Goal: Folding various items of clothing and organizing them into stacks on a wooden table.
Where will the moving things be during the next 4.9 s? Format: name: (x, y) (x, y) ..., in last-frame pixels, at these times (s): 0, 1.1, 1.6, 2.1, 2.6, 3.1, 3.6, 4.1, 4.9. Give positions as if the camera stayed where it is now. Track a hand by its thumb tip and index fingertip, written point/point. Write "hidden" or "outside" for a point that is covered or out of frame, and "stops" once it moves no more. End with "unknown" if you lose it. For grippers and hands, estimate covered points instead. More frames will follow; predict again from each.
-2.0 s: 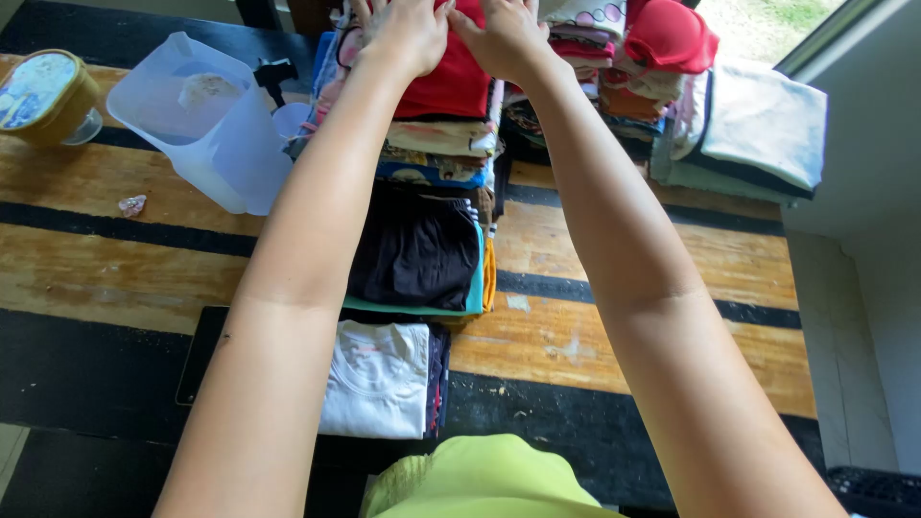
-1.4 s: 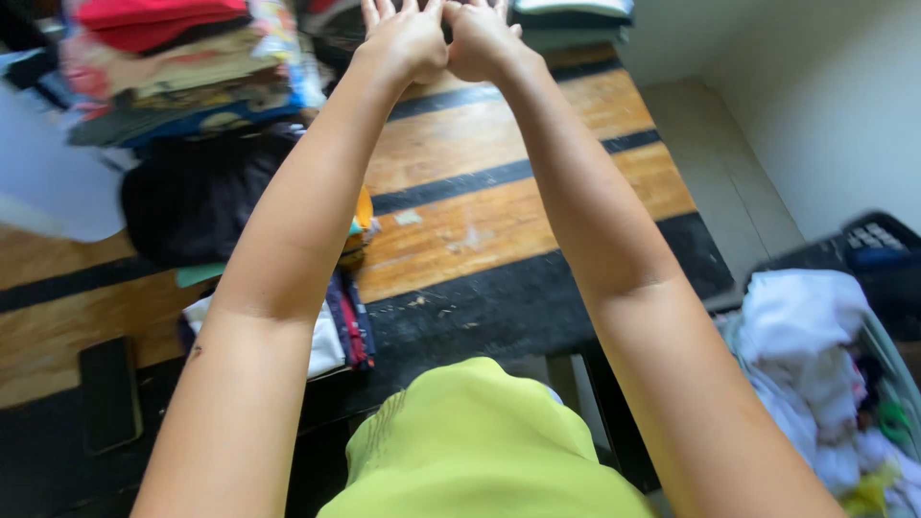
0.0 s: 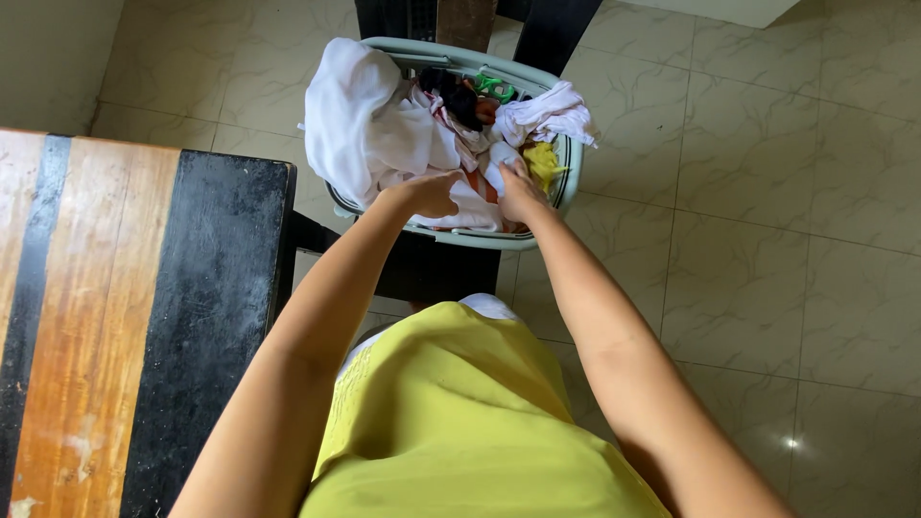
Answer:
white T-shirt with colorful print: (499, 170) (475, 138) (434, 105) (376, 117) (276, 107) outside outside outside outside
left hand: (451, 210)/(461, 173) (423, 87)/(453, 101) (330, 84)/(323, 95) (418, 143)/(387, 109) (194, 107)/(234, 86) outside outside (26, 452)/(31, 478) (17, 477)/(37, 451)
right hand: (503, 197)/(499, 161) (510, 84)/(516, 96) (533, 61)/(549, 56) (380, 77)/(364, 54) (306, 141)/(312, 69) (142, 104)/(131, 93) outside (90, 221)/(91, 179) (97, 243)/(93, 235)

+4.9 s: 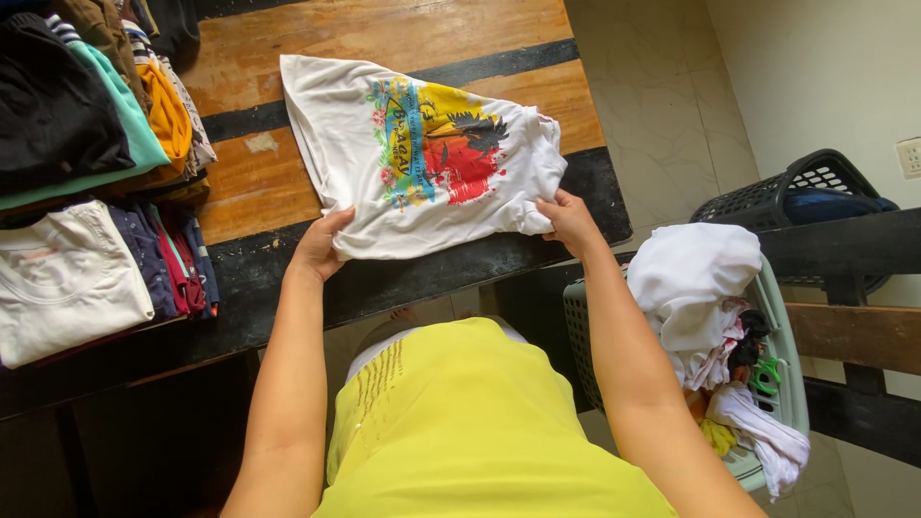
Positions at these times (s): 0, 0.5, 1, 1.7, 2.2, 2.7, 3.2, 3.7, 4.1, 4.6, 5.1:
white T-shirt with colorful print: (424, 151) (426, 175) (434, 239) (362, 119) (360, 125) (393, 131) (394, 136) (386, 129) (389, 130) (394, 132) (392, 148)
left hand: (346, 208)/(357, 207) (328, 222)/(338, 209) (270, 251)/(289, 213) (332, 157)/(302, 141) (344, 209)/(295, 186) (305, 209)/(282, 204) (289, 191)/(273, 196) (250, 201)/(265, 184) (259, 170)/(260, 146) (252, 133)/(249, 105) (260, 103)/(257, 72)
right hand: (536, 202)/(534, 194) (554, 219)/(543, 221) (605, 210)/(580, 192) (501, 150)/(507, 127) (493, 205)/(499, 171) (509, 194)/(530, 159) (454, 159)/(464, 124) (456, 159)/(469, 122) (459, 159)/(471, 121) (462, 155)/(474, 118) (436, 64)/(452, 33)

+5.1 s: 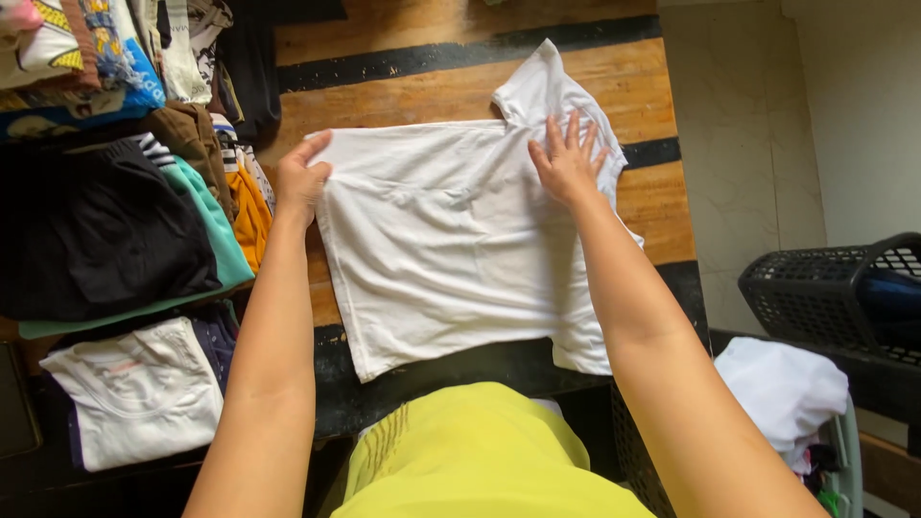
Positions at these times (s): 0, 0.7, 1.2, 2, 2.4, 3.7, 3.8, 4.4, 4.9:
white T-shirt with colorful print: (468, 230) (465, 211) (451, 202) (473, 225) (500, 245) (556, 83) (511, 35) (448, 155) (472, 218)
left hand: (333, 172)/(333, 138) (349, 241)/(303, 208) (332, 326)/(278, 270) (342, 317)/(367, 273) (389, 239)/(390, 222) outside unknown
right hand: (529, 148)/(551, 114) (516, 202)/(546, 166) (525, 253)/(555, 218) (390, 333)/(408, 315) (453, 385)/(443, 358) outside outside (664, 179)/(647, 173) (679, 112)/(682, 114)

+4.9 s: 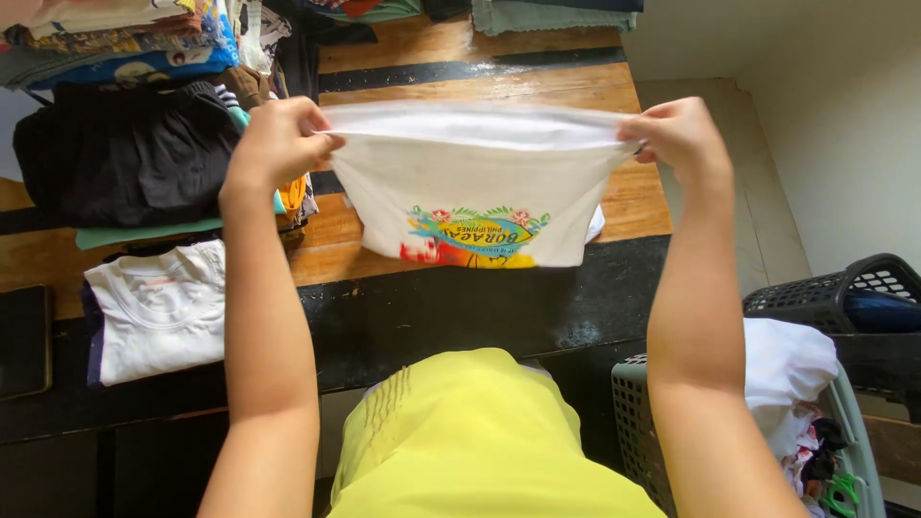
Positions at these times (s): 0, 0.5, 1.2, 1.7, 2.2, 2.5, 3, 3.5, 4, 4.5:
white T-shirt with colorful print: (475, 201) (460, 57) (537, 198) (498, 212) (463, 209) (454, 207) (447, 199) (439, 200) (438, 199) (447, 198)
right hand: (631, 123)/(635, 126) outside (624, 235)/(650, 214) (533, 247)/(560, 221) (525, 236)/(545, 208) (511, 246)/(540, 217) (422, 293)/(429, 274) (436, 333)/(428, 334) (440, 334)/(433, 332) (483, 284)/(492, 255)

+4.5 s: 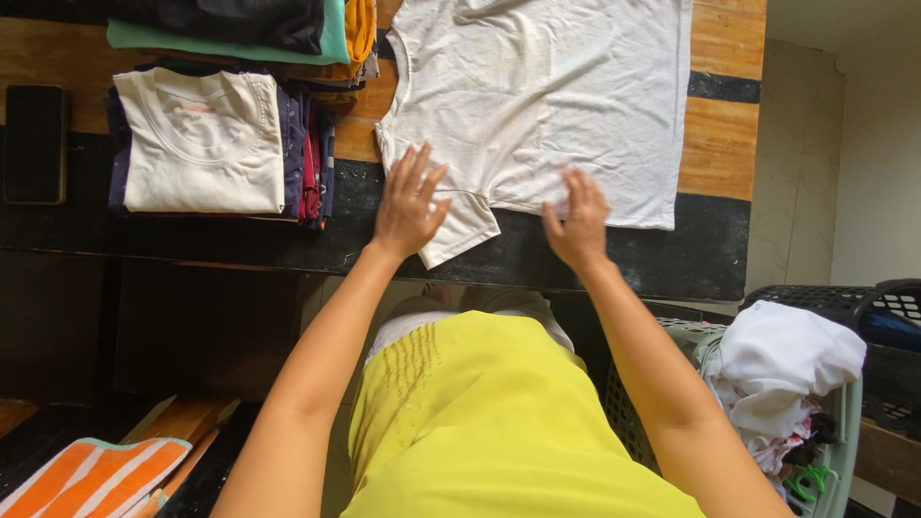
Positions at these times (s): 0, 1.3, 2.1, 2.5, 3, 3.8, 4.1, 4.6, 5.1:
white T-shirt with colorful print: (535, 98) (541, 124) (542, 99) (545, 111) (548, 138) (548, 144) (539, 141) (547, 143) (549, 147)
left hand: (449, 197)/(440, 166) (428, 284)/(450, 268) (423, 103)/(422, 123) (428, 140)/(427, 137) (430, 139)/(437, 131) (448, 178)/(426, 118) (443, 173)/(420, 117) (412, 197)/(403, 142) (411, 195)/(427, 145)
right hand: (545, 206)/(563, 177) (673, 241)/(672, 231) (690, 162)/(692, 155) (673, 174)/(681, 172) (682, 194)/(691, 200) (537, 208)/(563, 169) (625, 206)/(658, 179) stops

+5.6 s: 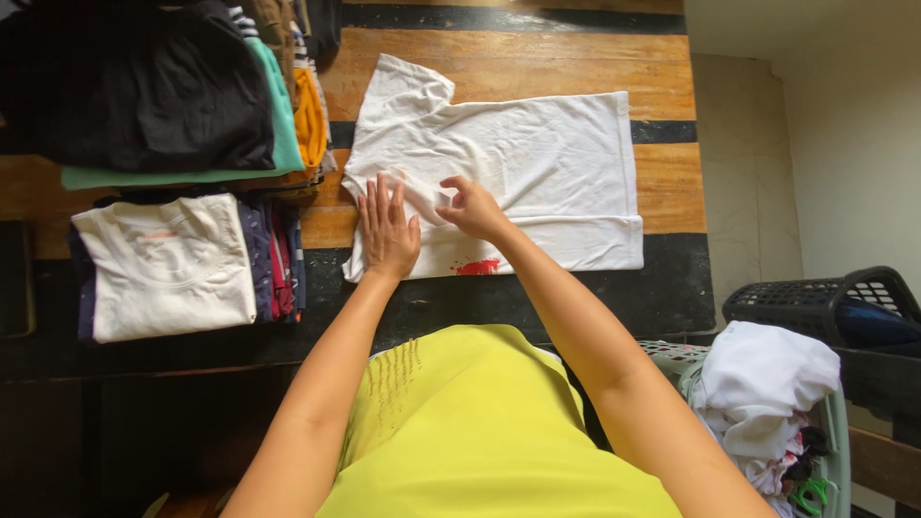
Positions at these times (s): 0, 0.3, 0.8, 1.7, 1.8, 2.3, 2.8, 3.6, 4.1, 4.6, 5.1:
white T-shirt with colorful print: (497, 184) (499, 182) (495, 186) (487, 220) (490, 218) (488, 218) (496, 203) (506, 230) (502, 239) stops
left hand: (418, 216)/(396, 181) (412, 218)/(407, 202) (436, 225)/(420, 181) (428, 256)/(411, 210) (432, 242)/(412, 204) (472, 188)/(450, 145) (436, 130)/(453, 104) (430, 185)/(435, 180) (426, 232)/(433, 224) (466, 223)/(450, 212) (492, 238)/(484, 195)
right hand: (442, 209)/(449, 188) (441, 210)/(446, 193) (493, 206)/(514, 175) (546, 256)/(583, 233) (547, 246)/(583, 220) (566, 181)/(584, 158) (621, 130)/(621, 106) (648, 202)/(642, 191) (645, 234)/(643, 221) (551, 218)/(568, 193) (561, 209)/(583, 178)

